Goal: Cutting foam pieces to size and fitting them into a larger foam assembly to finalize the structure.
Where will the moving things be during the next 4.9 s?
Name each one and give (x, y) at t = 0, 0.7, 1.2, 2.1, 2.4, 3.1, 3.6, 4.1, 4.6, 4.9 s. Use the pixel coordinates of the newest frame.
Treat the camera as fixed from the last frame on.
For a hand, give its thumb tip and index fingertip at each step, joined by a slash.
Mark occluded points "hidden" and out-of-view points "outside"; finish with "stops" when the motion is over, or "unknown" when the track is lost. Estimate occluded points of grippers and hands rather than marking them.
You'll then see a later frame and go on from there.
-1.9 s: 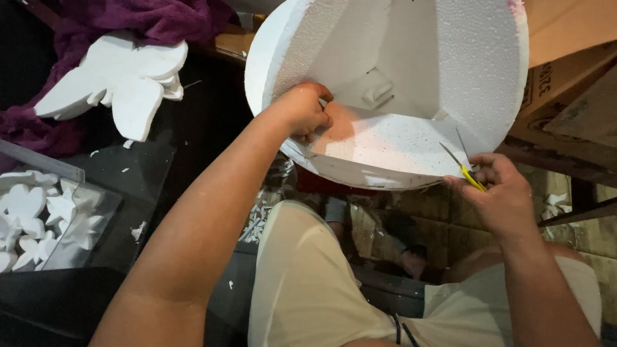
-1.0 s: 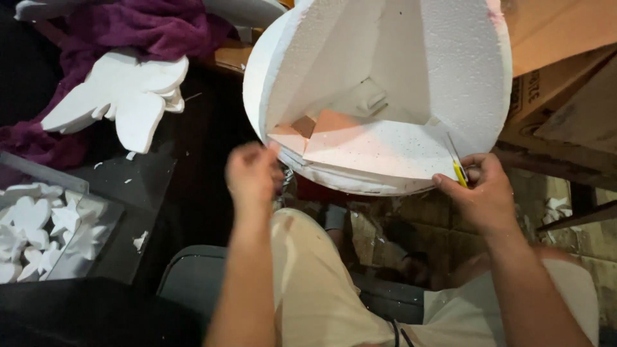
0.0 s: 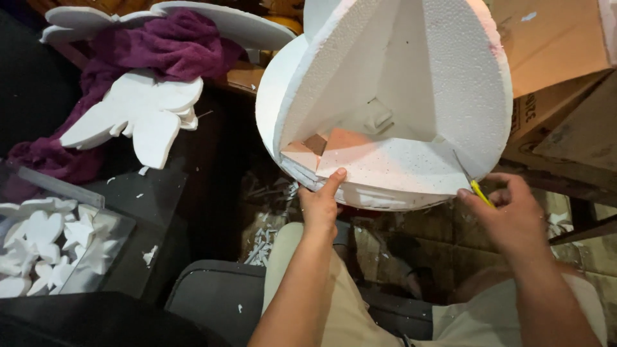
yellow utility knife: (477, 189) (326, 205) (298, 194) (306, 190) (305, 193) (305, 196) (305, 192) (310, 185) (306, 191) (308, 191)
left hand: (342, 171)/(315, 179) (328, 212)/(329, 211) (309, 195)/(297, 197) (306, 197)/(302, 185) (305, 201)/(302, 188) (304, 206)/(303, 192) (305, 200)/(304, 188) (308, 193)/(309, 184) (304, 203)/(303, 193) (306, 198)/(306, 188)
right hand: (462, 192)/(485, 182) (328, 234)/(333, 203) (347, 203)/(344, 172) stops

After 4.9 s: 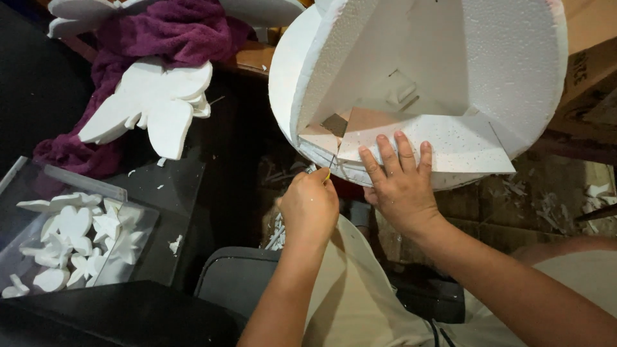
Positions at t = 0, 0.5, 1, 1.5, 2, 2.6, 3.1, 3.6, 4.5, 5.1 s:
yellow utility knife: (328, 174) (327, 174) (328, 173) (335, 181) (311, 220) (305, 171) (306, 168) stops
speckled trapezoid foam panel: (424, 143) (424, 142) (429, 139) (438, 137) (426, 145) (422, 147) stops
left hand: (326, 182)/(326, 171) (327, 181)/(326, 173) (327, 180)/(325, 172) (335, 188)/(332, 180) (307, 234)/(316, 220) (333, 164)/(322, 164) (332, 160)/(321, 162) (332, 159)/(322, 163) (329, 154)/(322, 163) (328, 153)/(321, 162)
right hand: (373, 186)/(363, 150) (371, 185)/(364, 151) (377, 166)/(373, 153) (391, 159)/(392, 151) (381, 168)/(383, 165) (371, 168)/(373, 165) (370, 172)/(372, 127) (366, 169)/(370, 125) stops

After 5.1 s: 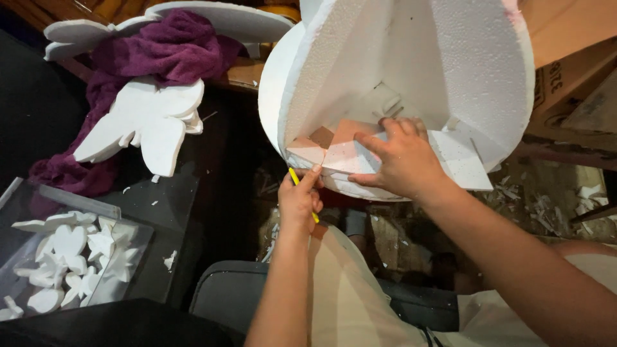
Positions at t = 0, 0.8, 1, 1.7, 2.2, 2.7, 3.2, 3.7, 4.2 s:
yellow utility knife: (295, 178) (298, 178) (300, 179) (299, 180) (301, 179) (300, 180) (300, 179) (308, 179) (309, 173)
speckled trapezoid foam panel: (405, 156) (405, 156) (405, 155) (399, 152) (401, 149) (399, 150) (400, 151) (399, 151) (394, 148)
left hand: (319, 164)/(312, 173) (318, 159)/(312, 175) (328, 158)/(316, 176) (329, 155)/(314, 173) (327, 154)/(315, 172) (316, 154)/(316, 172) (321, 153)/(314, 171) (341, 152)/(322, 167) (348, 153)/(316, 171)
right hand: (352, 178)/(358, 137) (351, 177)/(358, 137) (351, 179)/(356, 137) (386, 188)/(376, 142) (387, 185)/(377, 146) (384, 186)/(375, 147) (378, 184)/(373, 147) (376, 185)/(371, 145) (454, 137)/(458, 129)

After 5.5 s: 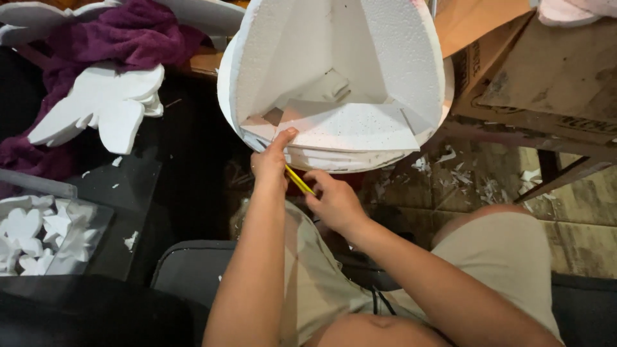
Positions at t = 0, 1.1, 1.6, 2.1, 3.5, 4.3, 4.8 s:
yellow utility knife: (296, 179) (458, 125) (444, 88) (447, 92) (406, 124) (406, 127) (398, 102)
speckled trapezoid foam panel: (347, 126) (347, 124) (350, 118) (347, 124) (336, 125) stops
left hand: (301, 123)/(279, 141) (303, 125)/(274, 146) (301, 126)/(278, 148) (305, 124)/(277, 145) (323, 136)/(295, 160) (381, 129)/(363, 160) (377, 132)/(373, 149)
right hand: (305, 198)/(305, 179) (435, 135)/(427, 145) (427, 112)/(420, 115) (432, 107)/(432, 113) (399, 134)/(403, 119) (398, 133)/(400, 118) (400, 109)/(396, 101)

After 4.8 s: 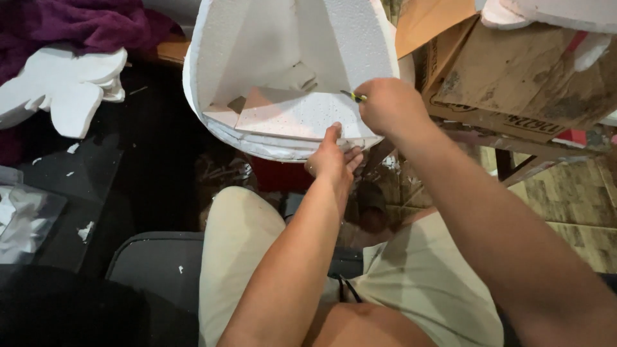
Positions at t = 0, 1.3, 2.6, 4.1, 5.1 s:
yellow utility knife: (359, 97) (354, 107) (431, 127) (354, 134) (377, 66)
speckled trapezoid foam panel: (299, 114) (302, 112) (302, 112) (291, 110) (243, 124)
narrow foam strip: hidden hidden hidden (341, 116) (292, 80)
left hand: (339, 125)/(337, 143) (337, 121)/(333, 139) (335, 120)/(331, 138) (281, 105)/(295, 111) (238, 128)/(245, 141)
right hand: (361, 103)/(357, 96) (365, 113)/(359, 111) (419, 156)/(412, 146) (341, 115)/(331, 112) (366, 97)/(356, 93)

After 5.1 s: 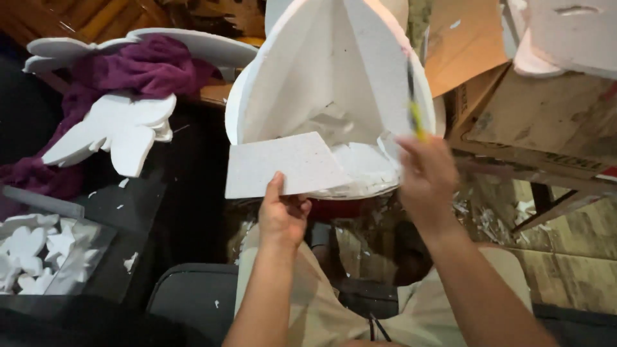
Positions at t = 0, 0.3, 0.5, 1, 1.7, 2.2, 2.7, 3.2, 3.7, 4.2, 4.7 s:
yellow utility knife: (416, 118) (442, 190) (427, 184) (432, 172) (426, 166) (428, 162) (429, 164) (429, 161) (428, 160) stops
speckled trapezoid foam panel: (284, 166) (317, 177) (331, 179) (339, 162) (335, 155) stops
left hand: (280, 169)/(285, 181) (323, 191)/(320, 199) (339, 191)/(333, 197) (342, 172)/(342, 190) (278, 175)/(279, 158) (280, 173)/(280, 161) (280, 174)/(283, 162) (280, 174)/(285, 166) (282, 175)/(285, 166) (280, 172)/(284, 163) (277, 179)/(284, 167)
right hand: (405, 145)/(396, 142) (411, 203)/(414, 192) (389, 197)/(401, 184) (394, 183)/(404, 174) (392, 176)/(399, 172) (393, 178)/(400, 168) (398, 181)/(403, 162) (394, 178)/(397, 170) stops

